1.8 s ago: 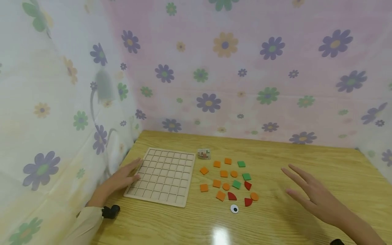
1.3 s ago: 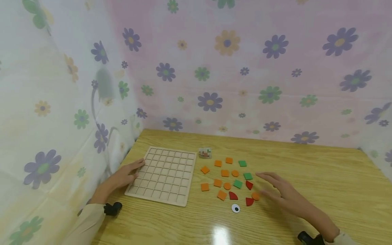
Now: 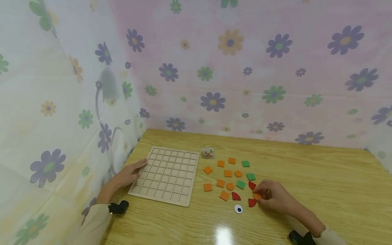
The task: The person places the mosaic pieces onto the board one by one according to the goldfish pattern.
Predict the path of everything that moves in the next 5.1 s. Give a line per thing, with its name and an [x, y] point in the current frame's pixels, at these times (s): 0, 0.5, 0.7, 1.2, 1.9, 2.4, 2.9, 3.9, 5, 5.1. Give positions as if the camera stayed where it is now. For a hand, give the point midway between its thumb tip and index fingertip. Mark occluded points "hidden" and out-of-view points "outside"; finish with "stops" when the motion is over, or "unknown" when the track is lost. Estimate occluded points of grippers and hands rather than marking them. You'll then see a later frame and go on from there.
orange round mosaic piece: [257, 197] [258, 195] [257, 195] [238, 183] [202, 173] [182, 166] [164, 161] [148, 161] stops
right hand: [259, 198] [261, 199] [260, 198] [240, 186] [204, 174] [184, 169] [165, 164] [152, 164] [167, 166] [172, 166]

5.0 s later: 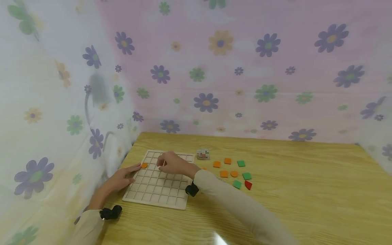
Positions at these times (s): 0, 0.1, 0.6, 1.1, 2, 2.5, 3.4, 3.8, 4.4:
orange round mosaic piece: [234, 174] [234, 174] [234, 174] [234, 174] [234, 174] [234, 174] [228, 174] [218, 176] [197, 176]
right hand: [161, 169] [167, 168] [194, 172] [215, 173] [237, 178] [235, 177] [230, 176] [219, 177] [198, 178]

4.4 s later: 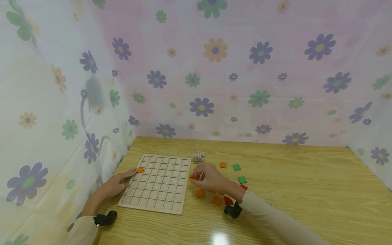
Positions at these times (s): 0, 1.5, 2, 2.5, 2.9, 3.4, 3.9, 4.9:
orange round mosaic piece: [193, 179] [141, 184] [135, 183] stops
right hand: [194, 181] [141, 186] [136, 187] [136, 187] [138, 186] [158, 182] [187, 183] [223, 193]

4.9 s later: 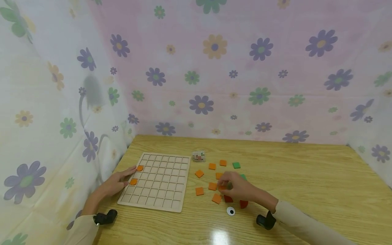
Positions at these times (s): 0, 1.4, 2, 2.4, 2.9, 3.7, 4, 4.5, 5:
orange round mosaic piece: [222, 188] [221, 187] [204, 190] [185, 188] [163, 191] [139, 191] stops
right hand: [222, 191] [222, 191] [206, 192] [187, 191] [165, 194] [140, 195] [142, 195] [139, 195] [145, 195]

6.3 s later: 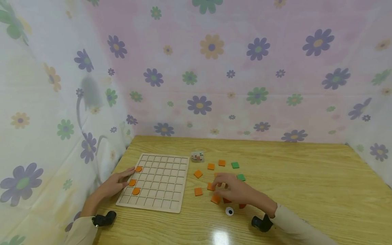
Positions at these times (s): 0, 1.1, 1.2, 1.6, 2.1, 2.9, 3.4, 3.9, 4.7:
red quarter-circle mosaic piece: [242, 187] [242, 187] [240, 187] [239, 188] [239, 191] [239, 191] [230, 187] [208, 181] [179, 177]
right hand: [217, 192] [245, 192] [244, 192] [243, 190] [244, 192] [244, 192] [234, 189] [213, 183] [183, 180]

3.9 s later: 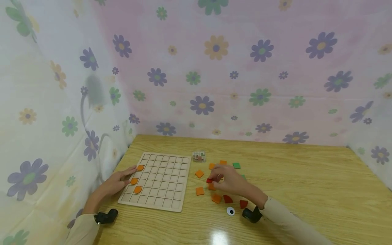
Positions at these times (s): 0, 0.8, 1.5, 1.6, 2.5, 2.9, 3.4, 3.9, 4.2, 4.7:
red quarter-circle mosaic piece: [209, 180] [180, 176] [166, 172] [163, 171] [152, 170] stops
right hand: [214, 183] [185, 179] [170, 175] [167, 174] [158, 173] [159, 175] [161, 176] [172, 173] [181, 175] [202, 178]

